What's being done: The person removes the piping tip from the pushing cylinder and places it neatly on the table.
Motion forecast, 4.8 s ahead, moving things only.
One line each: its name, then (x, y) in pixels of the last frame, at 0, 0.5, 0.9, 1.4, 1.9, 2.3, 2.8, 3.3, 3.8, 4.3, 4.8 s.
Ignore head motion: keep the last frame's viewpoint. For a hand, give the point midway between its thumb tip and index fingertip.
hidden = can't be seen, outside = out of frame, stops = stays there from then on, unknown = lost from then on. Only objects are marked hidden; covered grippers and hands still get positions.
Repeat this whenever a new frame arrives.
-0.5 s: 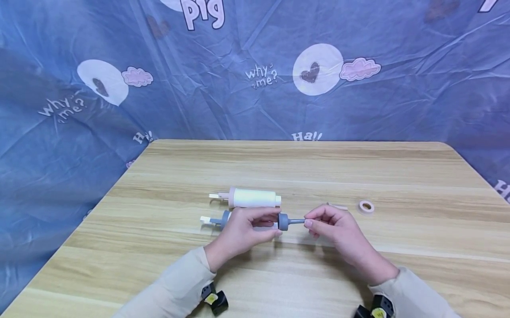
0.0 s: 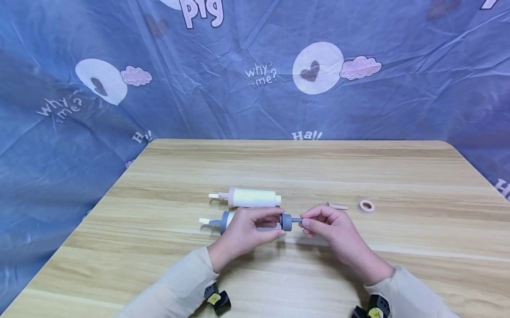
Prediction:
blue-gray piping tip: (295, 220) (281, 222) (280, 222) (279, 221) (282, 222) (283, 223) (285, 224) (294, 222) (309, 221) (328, 228) (336, 228)
blue-gray coupler ring: (286, 222) (288, 223) (288, 224) (287, 222) (290, 223) (291, 224) (295, 224) (321, 218) (345, 217) (368, 215) (376, 219)
left hand: (290, 224) (291, 226) (291, 227) (290, 225) (293, 227) (295, 227) (295, 224) (300, 224) (315, 224) (335, 232) (344, 233)
right hand: (307, 223) (304, 228) (303, 229) (303, 223) (298, 229) (298, 229) (302, 229) (328, 222) (353, 219) (373, 215) (380, 218)

